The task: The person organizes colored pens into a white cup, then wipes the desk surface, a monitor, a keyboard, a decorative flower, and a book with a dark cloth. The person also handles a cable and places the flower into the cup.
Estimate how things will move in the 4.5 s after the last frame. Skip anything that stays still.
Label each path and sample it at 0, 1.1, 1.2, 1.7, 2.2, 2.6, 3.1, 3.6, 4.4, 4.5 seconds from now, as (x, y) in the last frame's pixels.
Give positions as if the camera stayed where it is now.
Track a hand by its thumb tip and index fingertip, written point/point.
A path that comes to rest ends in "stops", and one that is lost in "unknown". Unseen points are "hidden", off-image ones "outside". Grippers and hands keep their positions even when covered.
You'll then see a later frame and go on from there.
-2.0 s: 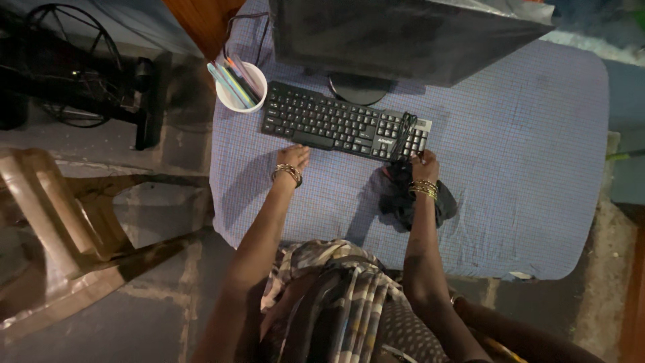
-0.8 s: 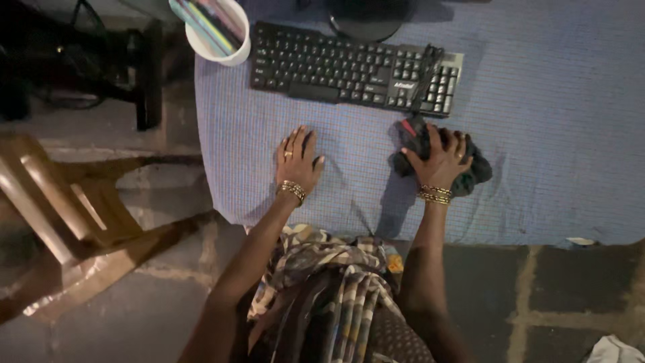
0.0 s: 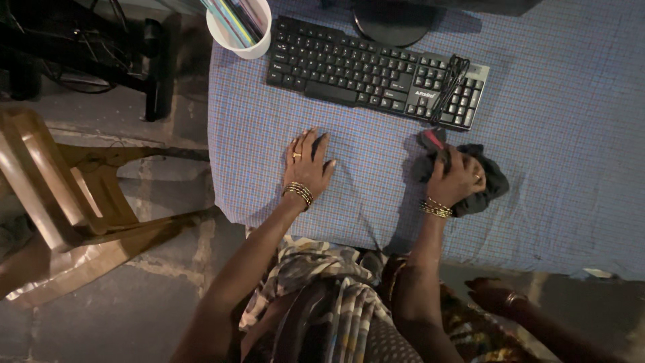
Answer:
dark cloth with red trim: (464, 175) (406, 170) (411, 176) (350, 167) (348, 176) (350, 181) (410, 220) (457, 206) (527, 259) (552, 264)
left hand: (334, 163)/(325, 135) (318, 163)/(321, 151) (317, 162)/(321, 151) (322, 157)/(329, 151) (318, 168)/(320, 156) (298, 169)/(297, 152) (311, 176)/(300, 150) (358, 192)/(352, 158) (401, 201)/(393, 162) (411, 200)/(399, 164)
right hand: (442, 154)/(451, 147) (352, 190)/(360, 181) (362, 203)/(368, 194) (353, 152)/(355, 141) (326, 208)/(335, 161) (342, 196)/(337, 171) (422, 226)/(414, 210) (475, 212)/(474, 193) (562, 267)/(554, 251) (588, 271)/(587, 256)

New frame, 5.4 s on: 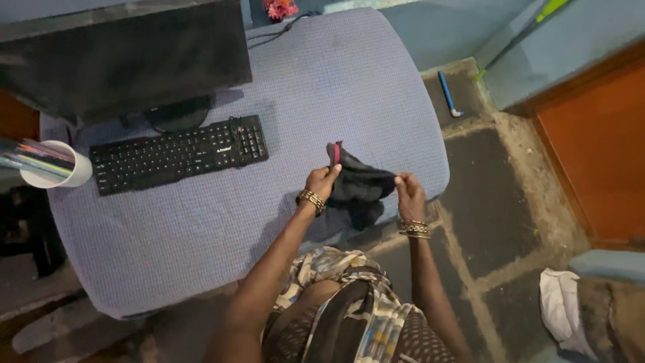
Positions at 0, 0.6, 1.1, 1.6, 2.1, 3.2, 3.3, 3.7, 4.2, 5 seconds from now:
dark cloth with red trim: (358, 186) (423, 87) (418, 88) (340, 146) stops
orange and pink artificial flower in black pot: (280, 8) (280, 8) (280, 8) (280, 8) (280, 8) outside outside outside (339, 64) (293, 133)
left hand: (339, 168)/(331, 182) (366, 131)/(357, 139) (396, 139)/(397, 137) (348, 81)/(346, 83) (320, 51)/(301, 33) (326, 56)/(301, 41) (326, 57)/(301, 42) (326, 58)/(301, 46) (343, 77)/(308, 57) (282, 130)/(271, 126)
right hand: (398, 179)/(396, 179) (416, 137)/(419, 127) (403, 134)/(402, 120) (387, 115)/(389, 99) (341, 30)/(345, 3) outside outside outside (353, 20)/(347, 14) (327, 106)/(322, 101)

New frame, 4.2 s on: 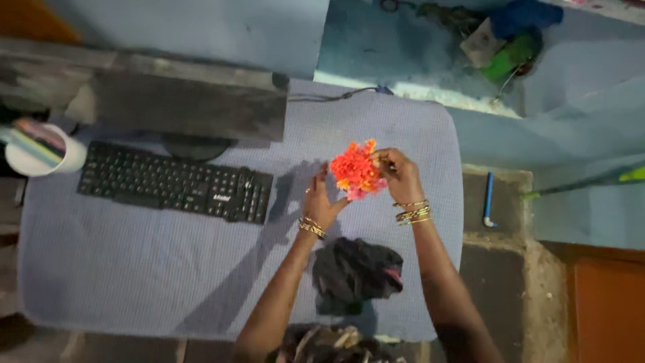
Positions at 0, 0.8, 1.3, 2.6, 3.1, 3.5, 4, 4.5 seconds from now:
orange and pink artificial flower in black pot: (358, 170) (274, 229) (267, 236) (275, 239) (281, 229) (276, 234) (273, 231) (286, 226)
left hand: (350, 201)/(322, 165) (254, 244)/(246, 231) (235, 249)/(241, 241) (231, 296)/(220, 290) (240, 271)/(237, 269) (236, 278)/(231, 272) (240, 280)/(232, 271) (221, 316)/(226, 302)
right hand: (378, 164)/(374, 157) (307, 249)/(305, 239) (270, 296)/(284, 262) (249, 284)/(260, 260) (266, 282)/(270, 253) (256, 284)/(266, 257) (251, 293)/(263, 263) (266, 289)/(266, 267)

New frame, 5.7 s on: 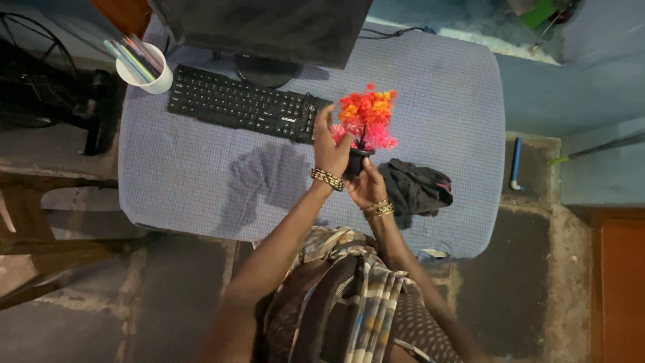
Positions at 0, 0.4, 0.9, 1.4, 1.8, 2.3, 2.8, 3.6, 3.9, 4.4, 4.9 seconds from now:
dark cloth with red trim: (414, 190) (414, 190) (415, 187) (407, 187) (400, 187) (399, 187) (398, 186) (394, 187) (389, 175) (398, 183) (390, 183)
orange and pink artificial flower in black pot: (364, 127) (349, 142) (347, 164) (350, 163) (349, 159) (345, 161) (347, 161) (342, 165) (344, 170) (343, 176) (345, 177)
left hand: (349, 134)/(334, 110) (340, 146)/(327, 132) (336, 171)/(320, 145) (341, 167)/(329, 156) (336, 168)/(330, 156) (331, 169)/(326, 158) (332, 169)/(327, 157) (333, 171)/(329, 157) (341, 184)/(327, 152) (351, 189)/(335, 147) (339, 183)/(337, 161)
right hand: (367, 158)/(353, 150) (353, 171)/(344, 167) (382, 182)/(386, 173) (376, 187)/(385, 181) (354, 177)/(348, 169) (360, 176)/(360, 173) (358, 180)/(353, 173) (378, 177)/(378, 169) (400, 158)/(393, 150) (350, 175)/(352, 165) (385, 158)/(390, 154)

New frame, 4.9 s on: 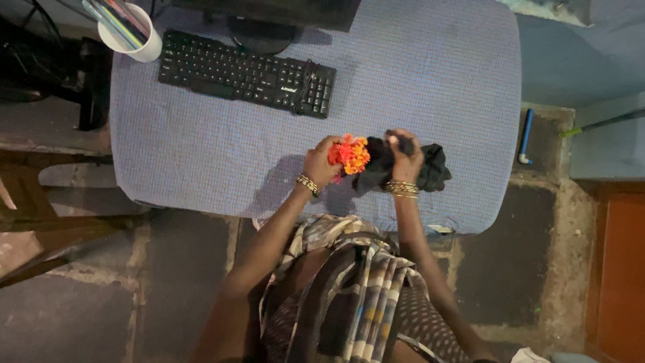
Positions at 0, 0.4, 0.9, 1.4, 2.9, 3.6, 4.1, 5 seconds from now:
dark cloth with red trim: (398, 165) (419, 149) (421, 144) stops
orange and pink artificial flower in black pot: (349, 156) (350, 158) (348, 160) (348, 163) (364, 154) (355, 102) (332, 86) (320, 97)
left hand: (342, 162)/(340, 139) (342, 169)/(344, 137) (345, 182)/(341, 138) (355, 167)/(352, 143) (349, 107)/(360, 103) (354, 158)/(340, 104) (335, 137)/(338, 113) (325, 145)/(328, 116)
right hand: (392, 137)/(397, 132) (433, 130)/(459, 118) (364, 150)/(368, 145) (362, 156)/(363, 145) (366, 162)/(390, 119) (381, 116)/(389, 90) (360, 125)/(375, 111) (354, 129)/(359, 120)

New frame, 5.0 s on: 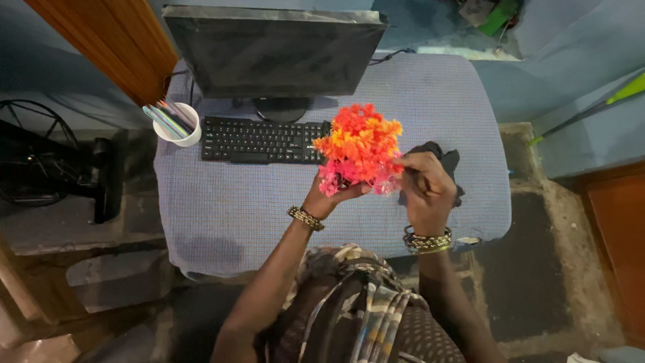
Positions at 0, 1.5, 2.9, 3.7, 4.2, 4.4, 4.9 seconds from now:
dark cloth with red trim: (441, 166) (433, 165) (454, 161) (381, 181) (435, 139) (408, 154) (358, 197)
orange and pink artificial flower in black pot: (359, 150) (384, 153) (387, 136) (350, 141) (383, 176) (366, 168) (309, 131)
left hand: (367, 189)/(363, 164) (377, 184)/(369, 153) (389, 166)/(372, 136) (347, 161)/(340, 143) (366, 202)/(368, 165) (355, 193)/(364, 164) (323, 164)/(320, 143)
right hand: (397, 172)/(401, 164) (430, 172)/(435, 173) (463, 147)/(471, 124) (388, 197)/(369, 181) (439, 139)/(439, 109) (411, 157)/(402, 130) (373, 194)/(355, 170)

